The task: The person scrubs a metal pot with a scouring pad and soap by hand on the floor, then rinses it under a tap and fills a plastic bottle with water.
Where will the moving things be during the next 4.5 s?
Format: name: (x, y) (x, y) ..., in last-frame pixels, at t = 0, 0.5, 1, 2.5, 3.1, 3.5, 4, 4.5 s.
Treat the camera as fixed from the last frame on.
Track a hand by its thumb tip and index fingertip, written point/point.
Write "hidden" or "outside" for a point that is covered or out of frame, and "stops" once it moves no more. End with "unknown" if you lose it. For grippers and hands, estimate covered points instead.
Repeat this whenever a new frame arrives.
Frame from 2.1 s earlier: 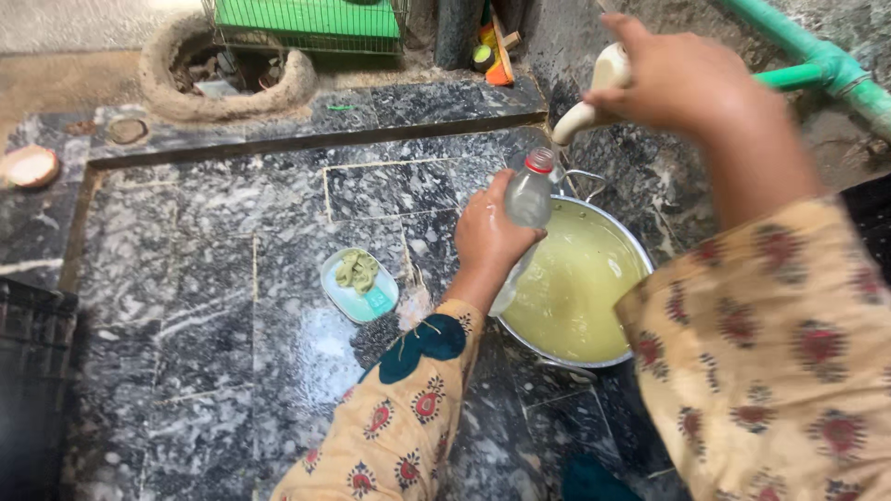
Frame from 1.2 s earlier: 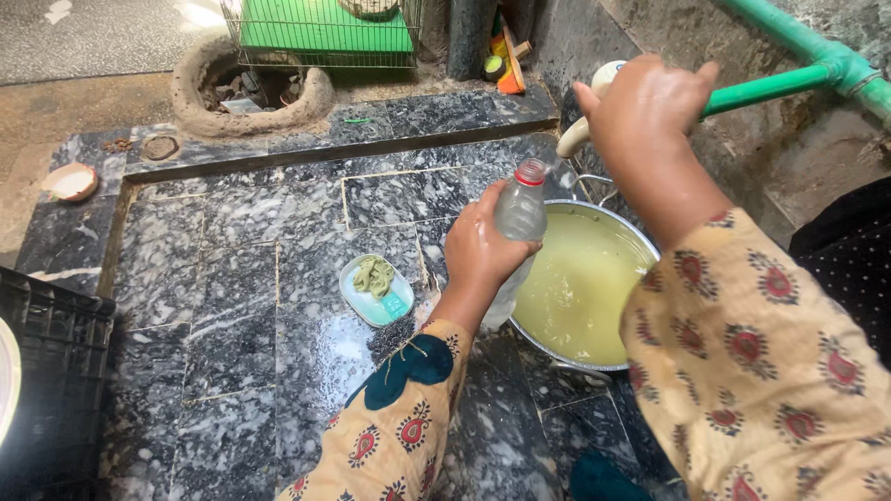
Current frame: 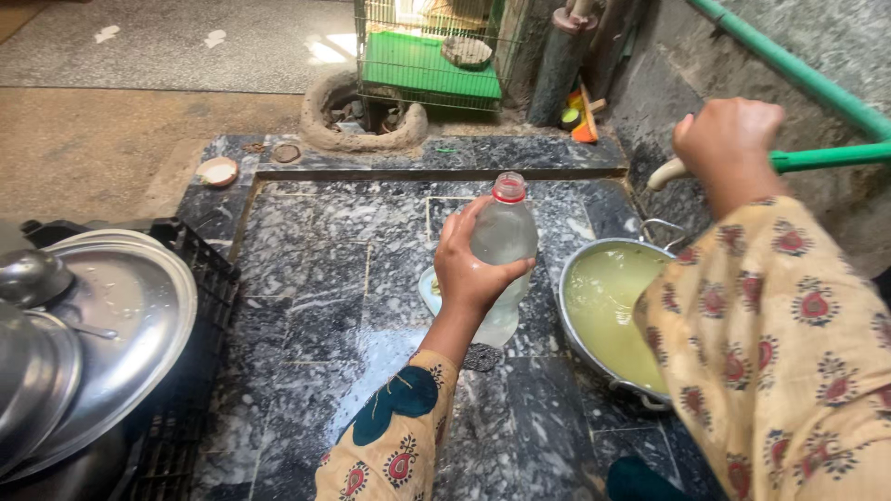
clear plastic bottle: (501, 262) (467, 250) (445, 281) (445, 386) (475, 438) (463, 440) (458, 449) (415, 391)
red bottle cap: hidden hidden (488, 141) (464, 297) (469, 311) (448, 314) (429, 318) (415, 320)
white tap handle: (696, 136) (774, 173) stops
left hand: (530, 264)/(491, 199) (494, 250)/(457, 183) (475, 267)/(429, 201) (484, 386)/(444, 306) (481, 415)/(473, 329) (454, 382)/(475, 328) (453, 356)/(474, 343) (440, 353)/(410, 330)
right hand: (696, 122)/(723, 133) (630, 126)/(637, 123) (476, 160)/(473, 139) (505, 283)/(501, 253) (459, 319)/(420, 290) (423, 293)/(393, 282) (419, 303)/(421, 294) (447, 340)/(446, 326)

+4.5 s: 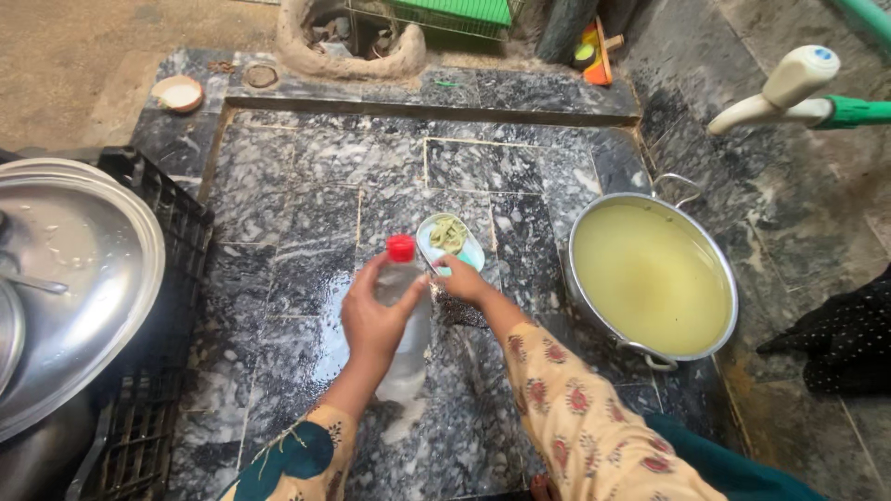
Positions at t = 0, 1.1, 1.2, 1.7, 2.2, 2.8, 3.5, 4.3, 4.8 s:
clear plastic bottle: (402, 320) (390, 299) (393, 305) (405, 263) (84, 440) outside outside outside outside
red bottle cap: (401, 248) (380, 263) (378, 264) (411, 212) outside hidden hidden hidden hidden
left hand: (428, 282)/(396, 258) (402, 263)/(386, 269) (404, 262)/(389, 267) (420, 244)/(392, 222) (206, 401)/outside outside outside unknown
right hand: (434, 271)/(432, 258) (388, 344)/(384, 297) (383, 340)/(389, 288) (367, 283)/(400, 253) (143, 407)/(148, 350) outside outside outside outside

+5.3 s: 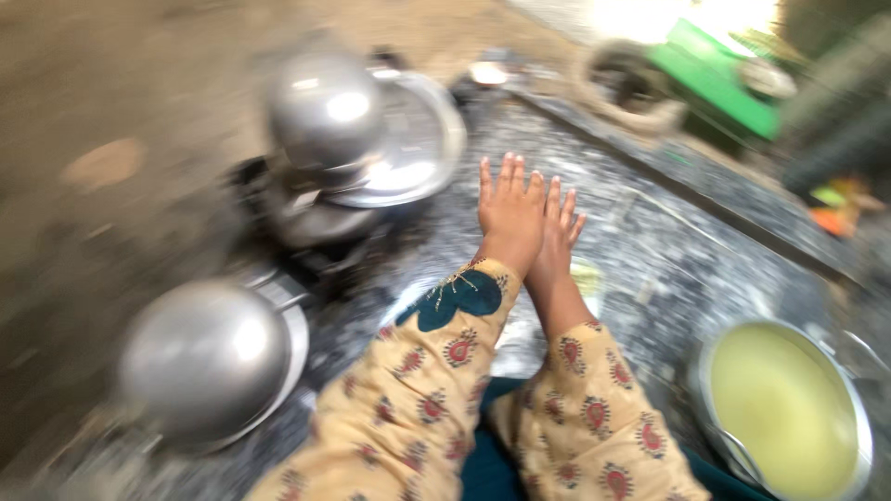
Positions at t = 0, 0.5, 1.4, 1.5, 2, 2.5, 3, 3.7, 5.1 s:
metal pot with two handles: (784, 411) (784, 411) (784, 411) (784, 411) (784, 411) (784, 411) (802, 398) (744, 390) (680, 356)
oval soap dish with soap: (586, 285) (586, 285) (586, 285) (586, 285) (586, 285) (586, 285) (597, 273) (572, 259) (522, 216)
left hand: (537, 201)/(532, 175) (633, 239)/(604, 195) (664, 220)/(664, 178) (636, 220)/(657, 180) (598, 279)/(602, 235) (643, 324)/(657, 285) (608, 348)/(618, 329) (586, 330)/(583, 298) (617, 363)/(612, 354)
right hand: (500, 229)/(535, 185) (603, 257)/(641, 238) (621, 247)/(667, 232) (620, 254)/(665, 236) (600, 311)/(629, 287) (699, 339)/(749, 335) (728, 376)/(732, 374) (680, 342)/(672, 340) (755, 428)/(757, 428)

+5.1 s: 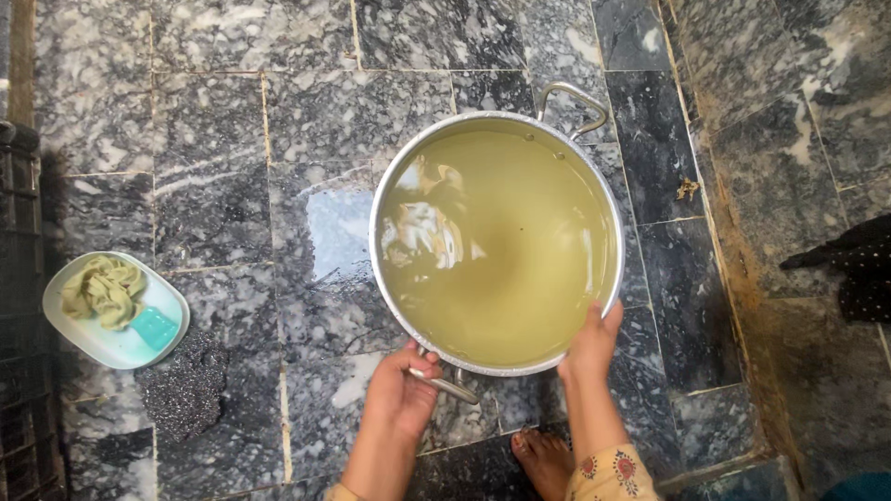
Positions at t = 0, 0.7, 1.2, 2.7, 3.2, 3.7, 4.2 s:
metal pot with two handles: (497, 244) (455, 187) (389, 139) (502, 142) (533, 155) (526, 168) (541, 188)
left hand: (420, 356)/(415, 335) (334, 313)/(335, 279) (262, 252)/(250, 240) (354, 240)/(323, 148) (409, 245)/(427, 154) (438, 234)/(506, 172) (454, 248)/(549, 229)
right hand: (593, 299)/(598, 285) (506, 270)/(530, 250) (462, 195)/(483, 170) (492, 222)/(506, 206) (502, 234)/(514, 215) (504, 248)/(498, 235) (506, 243)/(495, 223)

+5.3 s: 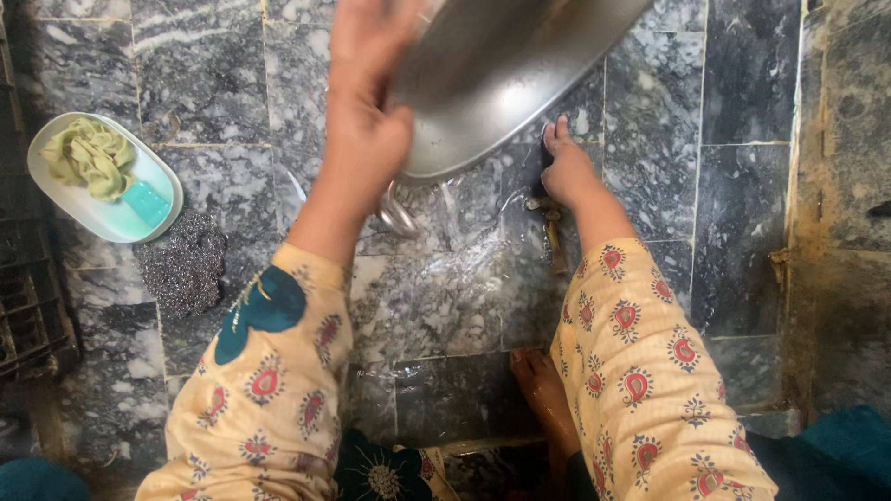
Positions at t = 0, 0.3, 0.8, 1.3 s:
metal pot with two handles: (508, 63) (429, 63) (434, 52) (443, 40)
left hand: (391, 113)/(420, 12) (331, 116)/outside (351, 147)/(293, 93) (380, 165)/(326, 74)
right hand: (557, 177)/(548, 124) (547, 172)/(545, 135) (528, 149)/(531, 133) (514, 158)/(552, 121)

